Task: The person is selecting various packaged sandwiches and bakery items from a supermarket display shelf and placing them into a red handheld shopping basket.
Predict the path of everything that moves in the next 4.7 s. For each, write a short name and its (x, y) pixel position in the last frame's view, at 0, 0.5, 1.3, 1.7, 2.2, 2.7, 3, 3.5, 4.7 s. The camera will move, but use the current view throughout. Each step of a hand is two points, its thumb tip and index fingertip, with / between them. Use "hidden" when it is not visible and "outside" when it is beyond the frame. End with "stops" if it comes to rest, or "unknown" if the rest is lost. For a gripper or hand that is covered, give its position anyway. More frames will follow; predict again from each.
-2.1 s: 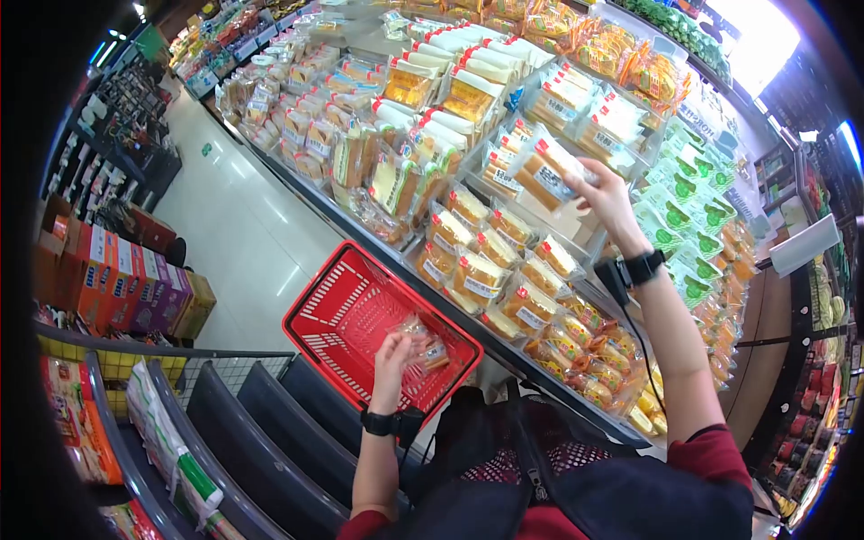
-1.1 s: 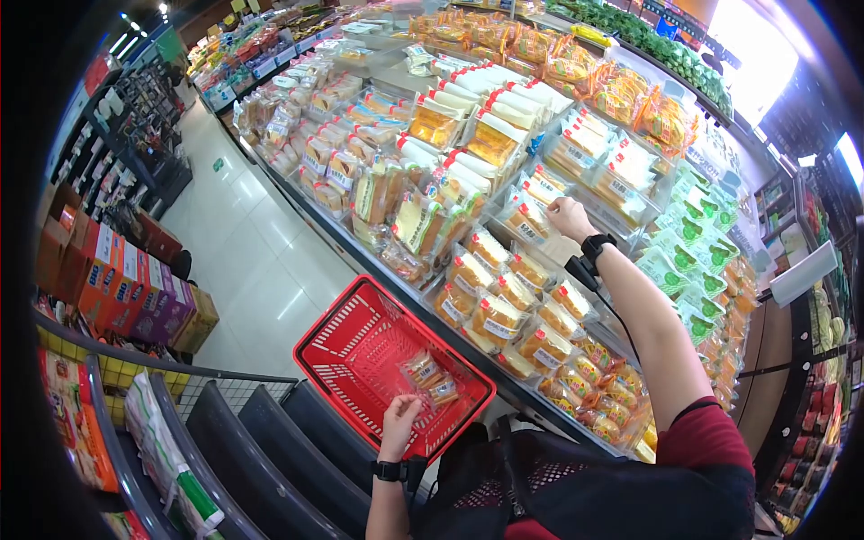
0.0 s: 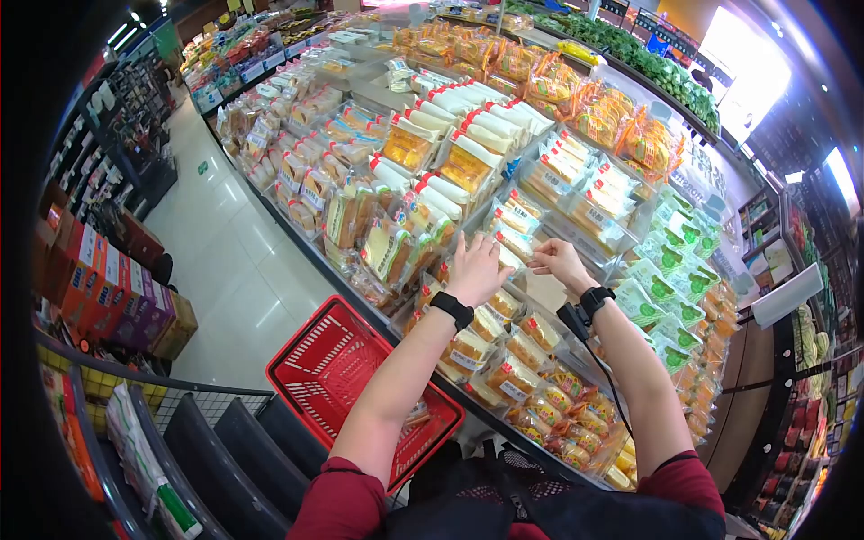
clear-wrapped sandwich cake with red and white label: (506, 256) (493, 256) (491, 247) stops
clear-wrapped sandwich cake with red and white label: (391, 391) (391, 391) (391, 391) (391, 391) (395, 392) (408, 429) (464, 421) (578, 241) (562, 241)
left hand: (507, 269)/(493, 243) (487, 286)/(482, 258) (376, 424)/(368, 422) (379, 391)/(374, 397) (384, 396)/(382, 400) (379, 408)/(381, 409) (418, 401)/(422, 399) (389, 397)/(395, 392) (401, 416)/(390, 416)
right hand: (535, 253)/(535, 253) (513, 257)/(515, 253) (573, 313)/(569, 297) (613, 410)/(608, 404) (592, 427)/(585, 421) (506, 420)/(500, 402) (485, 407)/(476, 391) (598, 240)/(590, 237) (608, 417)/(600, 412)

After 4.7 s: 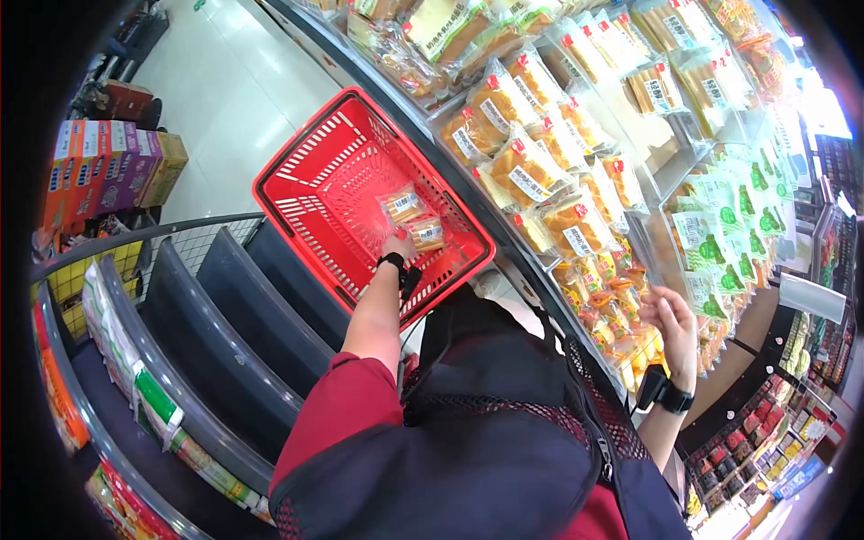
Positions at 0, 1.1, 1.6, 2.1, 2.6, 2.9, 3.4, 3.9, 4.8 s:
clear-wrapped sandwich cake with red and white label: (425, 235) (424, 220) (564, 244) (669, 97) (628, 78) (648, 82) stops
clear-wrapped sandwich cake with red and white label: (401, 207) (401, 207) (401, 207) (401, 207) (401, 207) (401, 207) (401, 207) (410, 197) (556, 224)
left hand: (409, 235)/(397, 234) (402, 221)/(400, 222) (520, 239)/(518, 235) (384, 210)/(389, 201) (361, 246)/(364, 242) (373, 234)/(375, 233) (389, 211)/(370, 216) (391, 200)/(389, 206) (427, 208)/(432, 197)
right hand: (661, 300)/(651, 289) (624, 281)/(615, 270) (599, 238)/(585, 219) (704, 104)/(688, 116) (654, 87)/(642, 93) (692, 133)/(688, 121) (661, 323)/(655, 313) (646, 314)/(639, 305) (617, 251)/(609, 220)

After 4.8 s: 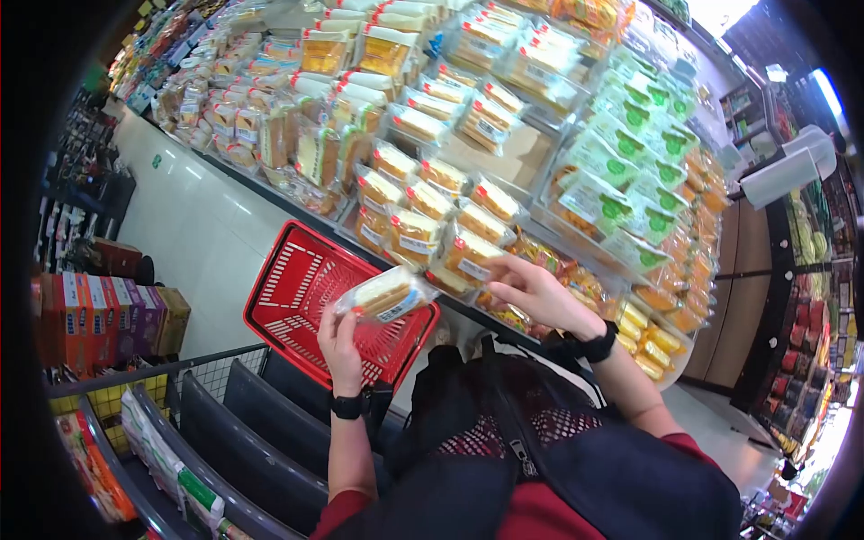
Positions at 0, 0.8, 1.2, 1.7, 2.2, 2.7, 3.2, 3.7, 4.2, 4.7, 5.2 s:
clear-wrapped sandwich cake with red and white label: (385, 297) (511, 150) (478, 143) (481, 134) stops
orange and yellow mini sandwich packet: (564, 339) (564, 339) (564, 339) (564, 339) (564, 339) (587, 320) (426, 335) (380, 329) (397, 323) stops
orange and yellow mini sandwich packet: (510, 311) (510, 311) (510, 311) (510, 311) (510, 311) (510, 311) (510, 311) (510, 311) (510, 311) (532, 288) (499, 314)
left hand: (349, 313)/(351, 304) (359, 307)/(357, 292) (324, 345)/(323, 333) (390, 299)/(395, 292) (479, 316)/(480, 307) (509, 344)/(505, 327) (404, 346)/(404, 330) (375, 324)/(374, 330) (387, 331)/(387, 336) (382, 292)/(383, 282) (466, 304)/(479, 287)
right hand: (493, 288)/(483, 267) (554, 142)/(537, 142) (505, 133)/(506, 136) (595, 232)/(587, 224) (584, 338)/(588, 331) (619, 322)/(614, 325) (553, 308)/(548, 311) (550, 334)/(552, 320) (547, 328)/(548, 319) (568, 302)/(563, 303) (544, 319)/(535, 320)

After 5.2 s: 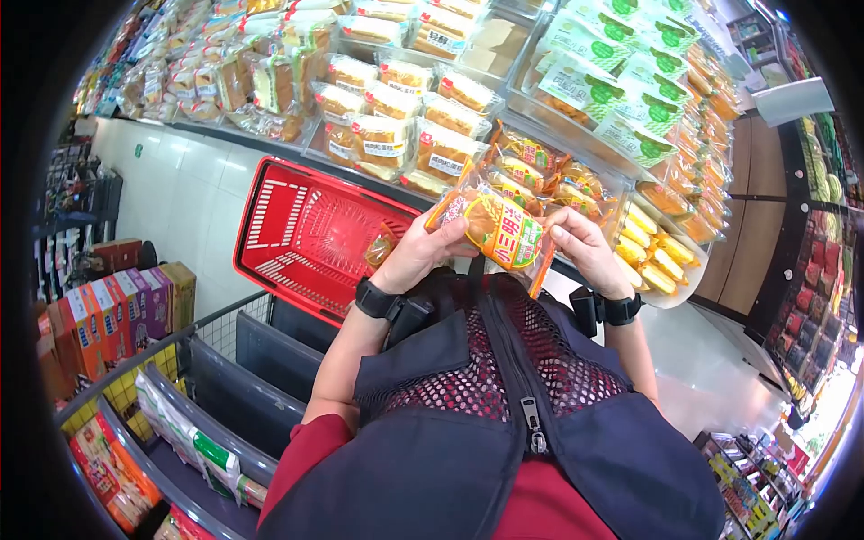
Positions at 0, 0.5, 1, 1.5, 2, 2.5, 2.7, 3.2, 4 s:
orange and yellow mini sandwich packet: (497, 227) (376, 250) (375, 258) (395, 244) (394, 256) stops
orange and yellow mini sandwich packet: (513, 192) (513, 192) (513, 192) (513, 192) (513, 192) (543, 194) (569, 200) (529, 242) (345, 235)
left hand: (459, 218)/(473, 198) (357, 246)/(371, 226) (366, 263)/(369, 262) (396, 257)/(402, 258) (367, 265)/(371, 270) (377, 253)/(380, 250) (401, 237)/(405, 233) (486, 262)/(495, 228) (353, 232)/(351, 229)
right hand: (553, 230)/(543, 232) (514, 231)/(503, 223) (580, 247)/(571, 240) (583, 234)/(580, 227) (557, 210)/(567, 192) (579, 209)/(579, 206) (599, 224)/(599, 223) (587, 254)/(587, 251) (574, 259)/(566, 240)

